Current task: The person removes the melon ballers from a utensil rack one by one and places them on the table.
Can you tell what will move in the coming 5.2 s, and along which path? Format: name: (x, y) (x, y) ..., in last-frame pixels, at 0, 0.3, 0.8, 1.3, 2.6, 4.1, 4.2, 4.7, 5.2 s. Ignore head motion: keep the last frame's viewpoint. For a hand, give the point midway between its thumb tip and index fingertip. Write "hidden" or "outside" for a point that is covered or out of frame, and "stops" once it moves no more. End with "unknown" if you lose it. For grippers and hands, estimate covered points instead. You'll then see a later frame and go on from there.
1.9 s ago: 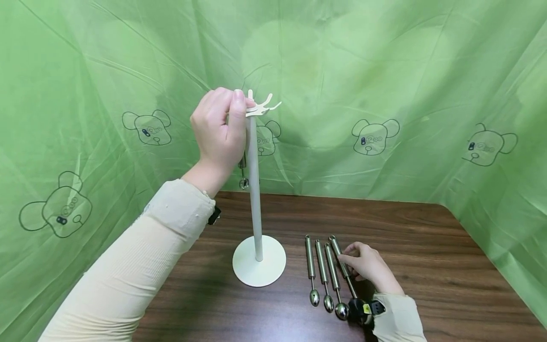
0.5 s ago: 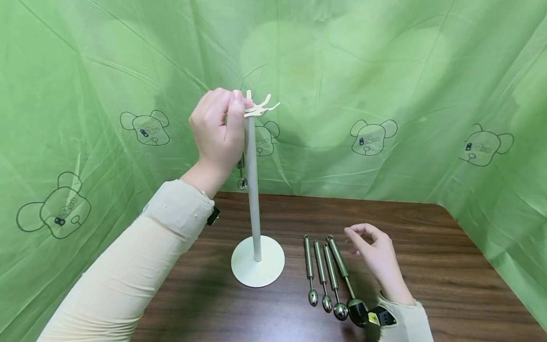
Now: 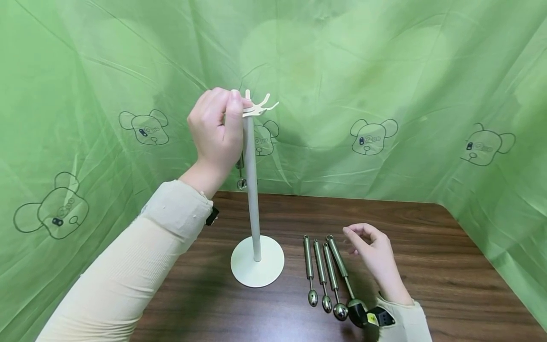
right hand: (345, 232) (342, 231) (335, 234) (326, 239) (304, 252) (285, 198) (284, 196) (273, 191) (266, 188)

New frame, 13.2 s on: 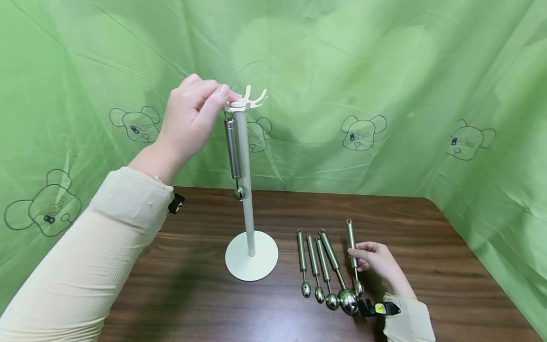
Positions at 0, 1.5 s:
small steel melon baller: (354, 256) (355, 268)

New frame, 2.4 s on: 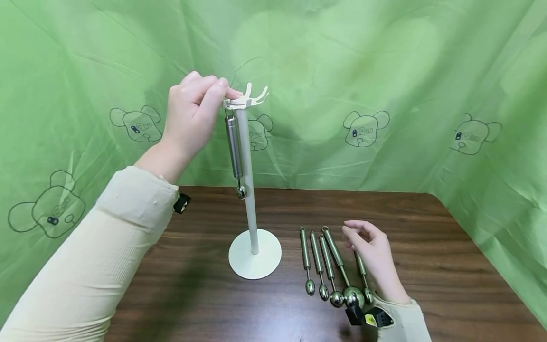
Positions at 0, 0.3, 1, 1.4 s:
right hand: (345, 227) (330, 219) (290, 207) (268, 190)

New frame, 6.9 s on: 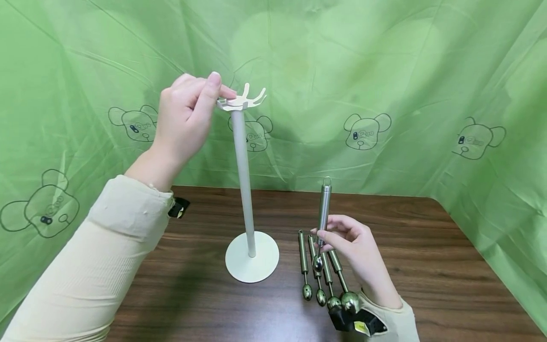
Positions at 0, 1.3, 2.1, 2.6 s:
small steel melon baller: (323, 223) (341, 234) (353, 258) (349, 266)
left hand: (222, 86) (229, 94) stops
right hand: (318, 231) (339, 238) (350, 260) (348, 270)

